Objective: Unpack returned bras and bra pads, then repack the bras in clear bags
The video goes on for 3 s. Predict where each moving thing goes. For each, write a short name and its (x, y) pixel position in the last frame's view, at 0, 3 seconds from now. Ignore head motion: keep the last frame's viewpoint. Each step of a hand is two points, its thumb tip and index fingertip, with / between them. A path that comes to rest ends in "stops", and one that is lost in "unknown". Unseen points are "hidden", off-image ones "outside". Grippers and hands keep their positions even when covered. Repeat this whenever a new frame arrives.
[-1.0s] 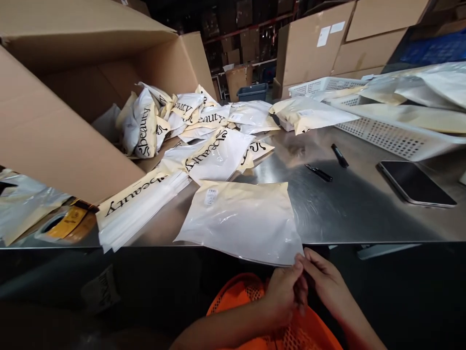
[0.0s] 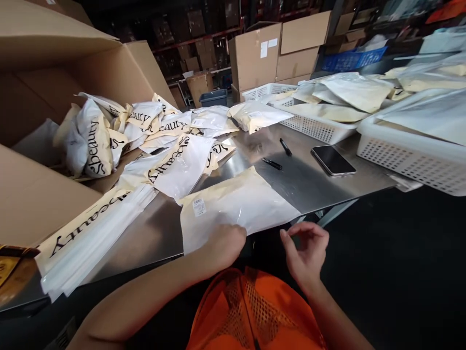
clear zip bag with cream printed band: (233, 209) (246, 201)
left hand: (235, 238)/(237, 242) (249, 234)/(254, 229)
right hand: (280, 231)/(296, 224) (260, 171)/(259, 172)

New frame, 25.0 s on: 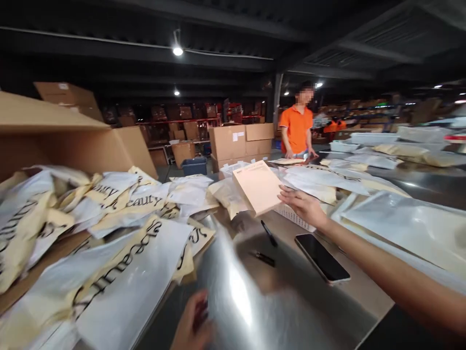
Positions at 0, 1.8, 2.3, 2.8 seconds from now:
small beige product box: (258, 187) (226, 243) stops
right hand: (286, 200)/(276, 197) (237, 240)/(235, 233) (237, 242)/(234, 234) (242, 240)/(235, 232)

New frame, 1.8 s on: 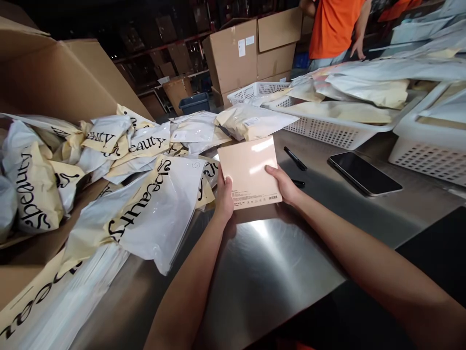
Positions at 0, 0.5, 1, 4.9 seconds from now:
small beige product box: (250, 173) (248, 174) (248, 174) (269, 200)
right hand: (265, 167)/(259, 163) (265, 169)/(258, 164) (272, 166)/(260, 160) (291, 176)/(256, 164)

